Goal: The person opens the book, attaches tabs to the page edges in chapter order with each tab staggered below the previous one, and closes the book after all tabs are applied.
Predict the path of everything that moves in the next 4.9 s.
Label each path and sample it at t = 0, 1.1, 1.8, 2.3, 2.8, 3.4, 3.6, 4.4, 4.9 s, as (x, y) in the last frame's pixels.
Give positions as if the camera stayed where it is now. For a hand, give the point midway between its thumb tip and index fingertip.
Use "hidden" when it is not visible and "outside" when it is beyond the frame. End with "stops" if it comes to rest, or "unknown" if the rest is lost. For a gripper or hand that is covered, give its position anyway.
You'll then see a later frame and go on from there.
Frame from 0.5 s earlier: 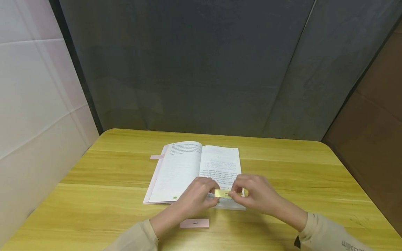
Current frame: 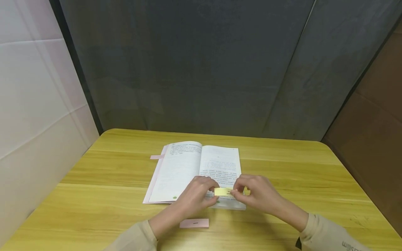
left hand: (210, 192) (213, 191) (215, 193) (219, 195) (218, 194) (218, 193) (219, 192) (217, 197) (217, 197)

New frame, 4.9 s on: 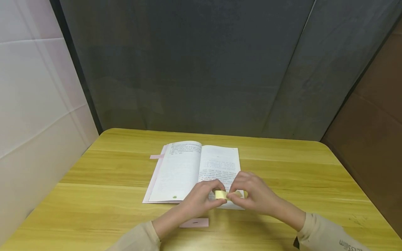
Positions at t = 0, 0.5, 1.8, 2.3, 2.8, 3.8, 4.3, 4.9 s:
yellow sticky tab pad: (225, 196) (226, 197) (229, 209) (231, 225) (230, 229) stops
yellow tab with black marking: (227, 195) (227, 195) (235, 189) (238, 192) (239, 193) (234, 200) stops
left hand: (217, 196) (217, 197) (217, 208) (220, 223) (217, 229) (221, 186) (222, 195) (219, 200)
right hand: (220, 196) (220, 197) (231, 193) (234, 194) (234, 194) (230, 201) stops

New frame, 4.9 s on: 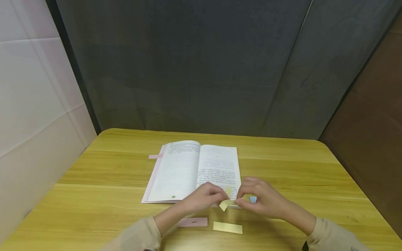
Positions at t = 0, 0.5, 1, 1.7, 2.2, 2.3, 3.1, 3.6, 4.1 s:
yellow tab with black marking: (234, 202) (234, 208) (235, 211) (238, 198) (237, 200) (237, 200) (237, 198) (241, 181) (244, 171)
blank yellow tab: (227, 197) (227, 200) (226, 204) (230, 226) (231, 223) (230, 220) stops
left hand: (218, 199) (216, 203) (218, 210) (222, 224) (223, 225) (223, 224) (217, 211) (213, 183) (217, 177)
right hand: (228, 202) (228, 212) (231, 208) (234, 197) (234, 198) (234, 198) (234, 196) (236, 181) (238, 171)

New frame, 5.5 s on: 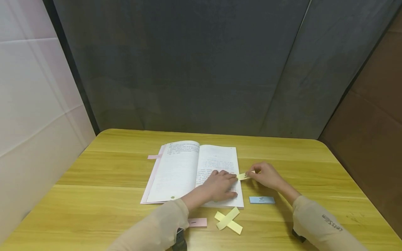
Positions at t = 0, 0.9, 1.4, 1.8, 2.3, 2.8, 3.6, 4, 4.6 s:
yellow tab with black marking: (244, 176) (245, 177) (245, 178) (245, 178) (246, 178) (245, 178) (245, 177) (246, 164) hidden
left hand: (228, 185) (230, 185) (229, 185) (229, 186) (224, 195) (215, 199) (209, 197) (203, 193) unknown
right hand: (238, 174) (241, 175) (243, 176) (243, 176) (243, 172) (237, 177) (233, 186) (231, 187) unknown

